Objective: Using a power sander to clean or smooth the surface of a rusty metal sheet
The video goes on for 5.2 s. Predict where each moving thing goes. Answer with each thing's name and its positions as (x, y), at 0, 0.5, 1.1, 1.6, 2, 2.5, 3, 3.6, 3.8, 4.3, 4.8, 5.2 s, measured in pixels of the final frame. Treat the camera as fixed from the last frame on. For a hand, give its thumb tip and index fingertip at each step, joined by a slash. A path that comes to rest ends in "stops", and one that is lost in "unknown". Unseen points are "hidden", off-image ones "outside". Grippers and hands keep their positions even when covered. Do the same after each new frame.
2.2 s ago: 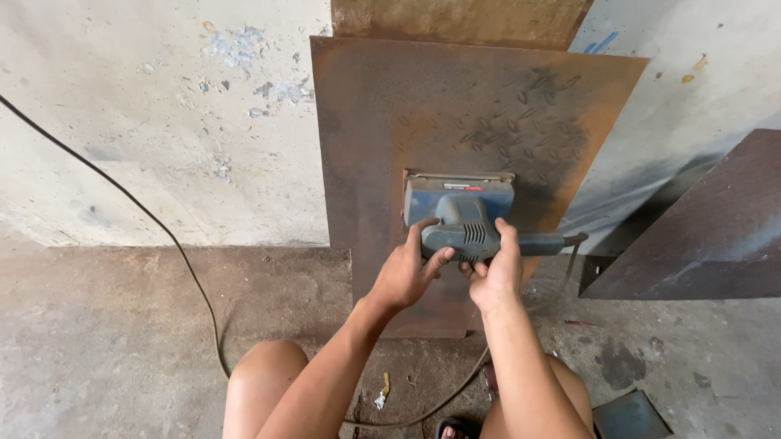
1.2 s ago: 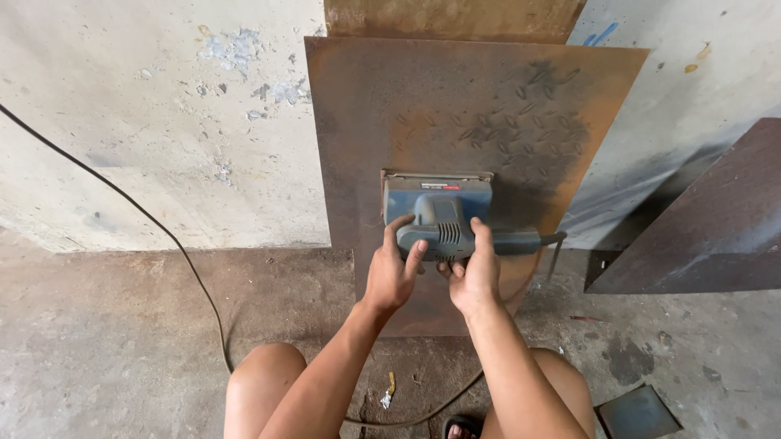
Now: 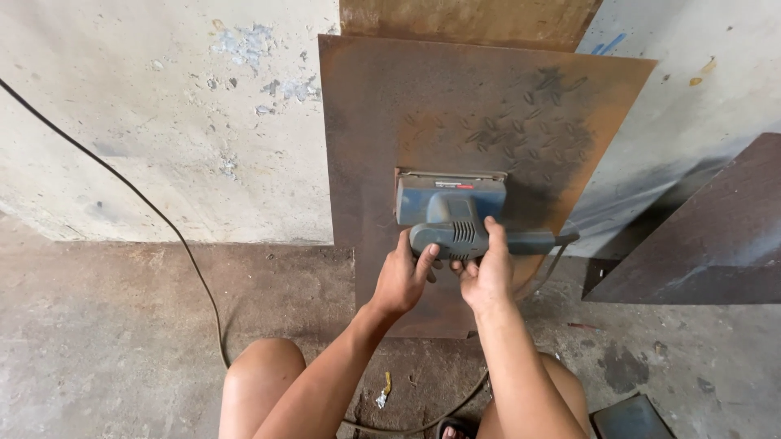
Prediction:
blue-gray corded power sander: (455, 217) (455, 220) (452, 227) (432, 250) (431, 265) (432, 281) (425, 286) (421, 294) (420, 296) (421, 303) (421, 295) (425, 287)
left hand: (435, 245)/(425, 236) (435, 244)/(425, 231) (439, 250)/(425, 239) (426, 251)/(413, 256) (421, 268)/(410, 272) (425, 282)/(413, 287) (410, 288)/(401, 293) (411, 299)/(401, 303) (407, 302)/(398, 308) (406, 308)/(392, 315) (411, 297)/(392, 304) (409, 291)/(391, 299)
right hand: (485, 214)/(474, 235) (484, 217)/(473, 238) (478, 223)/(470, 243) (457, 249)/(447, 267) (453, 264)/(446, 279) (451, 282)/(447, 294) (444, 288)/(439, 301) (440, 299)/(438, 308) (440, 301)/(439, 312) (439, 307)/(437, 319) (438, 296)/(435, 308) (443, 289)/(438, 302)

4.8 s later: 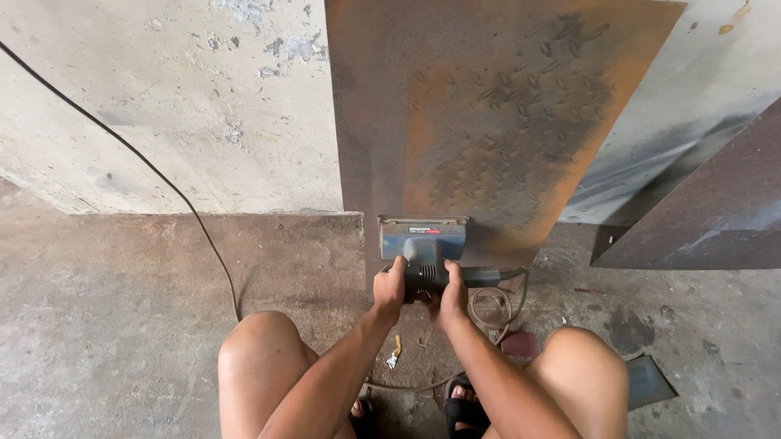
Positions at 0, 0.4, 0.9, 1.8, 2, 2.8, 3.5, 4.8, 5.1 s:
blue-gray corded power sander: (426, 256) (430, 248) (438, 239) (427, 242) (428, 244) (430, 243) (433, 220) (427, 218) (429, 224)
left hand: (416, 257)/(398, 266) (414, 251)/(397, 261) (421, 241)/(404, 253) (408, 247)/(396, 256) (409, 247)/(399, 255) (411, 246)/(398, 254) (411, 219)/(396, 231) (405, 220)/(401, 228) (408, 225)/(403, 232)
right hand: (443, 257)/(440, 269) (448, 248)/(443, 262) (459, 240)/(451, 257) (448, 242)/(440, 261) (447, 245)/(441, 261) (451, 245)/(443, 264) (453, 221)/(447, 242) stops

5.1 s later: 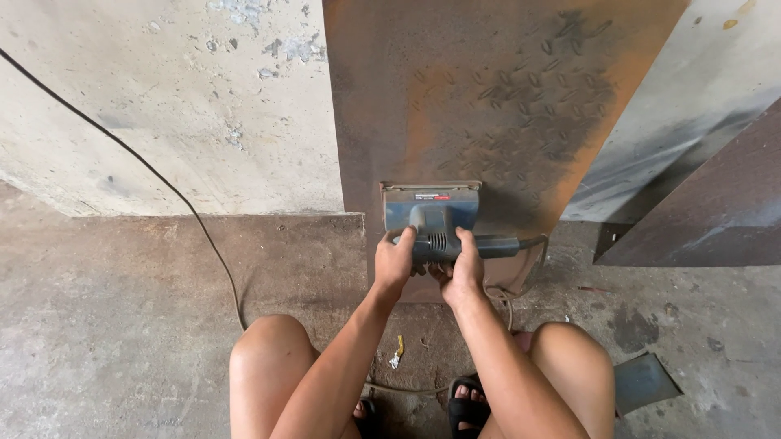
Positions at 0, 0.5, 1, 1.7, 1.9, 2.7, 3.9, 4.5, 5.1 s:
blue-gray corded power sander: (434, 226) (436, 233) (435, 241) (431, 257) (430, 258) (435, 245) stops
left hand: (414, 227)/(408, 234) (416, 236)/(412, 240) (419, 244)/(416, 249) (412, 261)/(409, 264) (412, 261)/(408, 265) (416, 250)/(411, 250) stops
right hand: (455, 224)/(449, 242) (457, 231)/(451, 248) (457, 241)/(452, 258) (454, 258)/(450, 274) (452, 259)/(448, 274) (455, 246)/(453, 259) stops

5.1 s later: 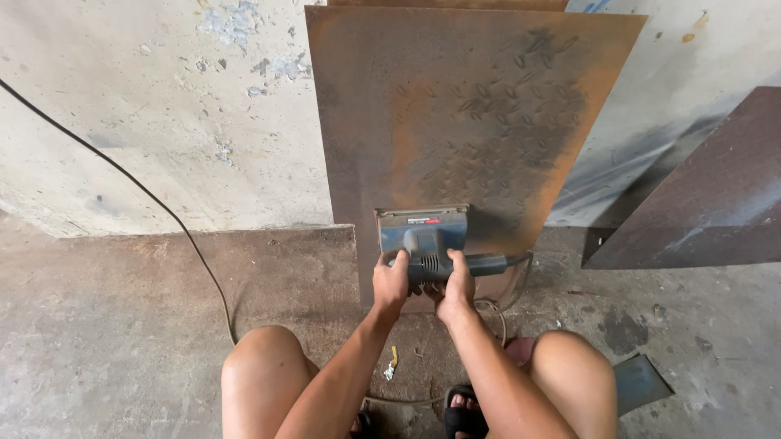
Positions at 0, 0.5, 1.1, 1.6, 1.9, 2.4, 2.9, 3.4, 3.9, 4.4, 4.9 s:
blue-gray corded power sander: (427, 248) (428, 246) (425, 244) (424, 244) (425, 245) (424, 242) (421, 241) (422, 237) (428, 238) (432, 237) (472, 227)
left hand: (406, 253)/(402, 255) (408, 253)/(404, 253) (405, 248)/(400, 250) (404, 249)/(400, 251) (404, 249)/(400, 251) (402, 245)/(398, 248) (399, 244)/(394, 248) (400, 236)/(394, 245) (406, 236)/(399, 246) (408, 236)/(400, 245) (458, 220)/(442, 229)
right hand: (446, 249)/(445, 262) (446, 248)/(445, 262) (445, 244)/(441, 259) (445, 243)/(440, 259) (443, 244)/(439, 259) (442, 240)/(438, 254) (441, 240)/(437, 255) (442, 235)/(436, 250) (448, 237)/(441, 254) (453, 235)/(444, 253) (498, 227)/(484, 248)

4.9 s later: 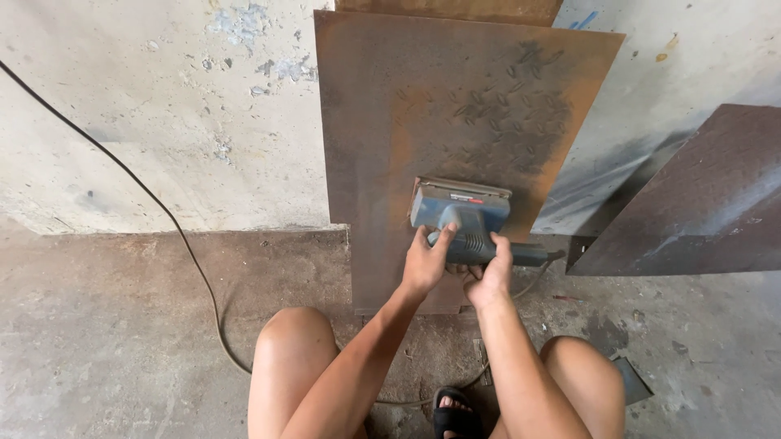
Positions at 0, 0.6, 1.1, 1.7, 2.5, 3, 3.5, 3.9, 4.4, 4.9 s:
blue-gray corded power sander: (466, 226) (462, 217) (454, 230) (435, 223) (431, 222) (436, 223) (441, 222) (440, 228) (437, 225) (443, 225)
left hand: (453, 218)/(436, 228) (443, 214)/(426, 234) (447, 232)/(433, 252) (425, 230)/(424, 250) (420, 227)/(421, 250) (426, 227)/(426, 250) (429, 229)/(428, 251) (428, 233)/(428, 254) (427, 232)/(428, 255) (434, 230)/(436, 252)
right hand: (490, 227)/(477, 246) (489, 217)/(479, 238) (481, 234)/(470, 257) (458, 225)/(450, 242) (454, 228)/(447, 237) (459, 228)/(451, 236) (462, 229)/(457, 237) (462, 235)/(458, 243) (456, 228)/(451, 236) (464, 225)/(457, 234)

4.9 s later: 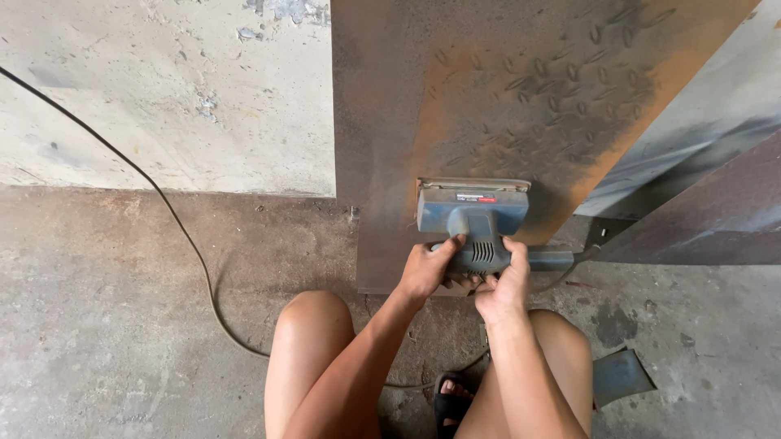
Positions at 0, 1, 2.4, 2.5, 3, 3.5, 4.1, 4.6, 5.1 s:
blue-gray corded power sander: (476, 229) (470, 239) (468, 233) (464, 232) (463, 236) (458, 241) (465, 231) (462, 226) (456, 229)
left hand: (466, 238)/(463, 257) (458, 245)/(454, 263) (459, 239)/(458, 267) (456, 241)/(454, 267) (455, 244)/(451, 272) (450, 248)/(444, 278) (459, 240)/(452, 269) (454, 232)/(447, 265) (446, 233)/(442, 267)
right hand: (501, 234)/(491, 241) (494, 241)/(487, 255) (494, 234)/(487, 248) (489, 233)/(482, 249) (487, 240)/(483, 254) (482, 246)/(476, 260) (491, 237)/(484, 248) (488, 229)/(479, 246) (481, 232)/(477, 248)

